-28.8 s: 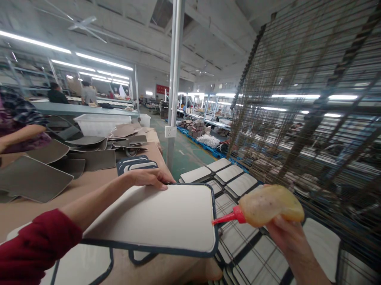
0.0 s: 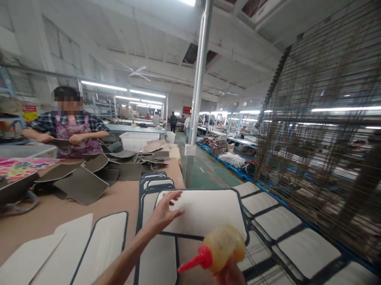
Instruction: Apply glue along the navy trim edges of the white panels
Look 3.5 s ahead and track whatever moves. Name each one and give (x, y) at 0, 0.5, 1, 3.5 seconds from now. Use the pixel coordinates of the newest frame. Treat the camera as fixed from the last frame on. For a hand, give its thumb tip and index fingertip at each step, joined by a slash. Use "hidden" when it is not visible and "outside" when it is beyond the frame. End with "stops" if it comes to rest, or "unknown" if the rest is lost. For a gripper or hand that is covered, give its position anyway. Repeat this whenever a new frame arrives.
white panel with navy trim: (201, 214) (193, 222) (169, 227) (154, 236)
left hand: (185, 214)/(185, 196) (198, 211)/(195, 203) (182, 212)/(191, 201) (170, 211)/(182, 211)

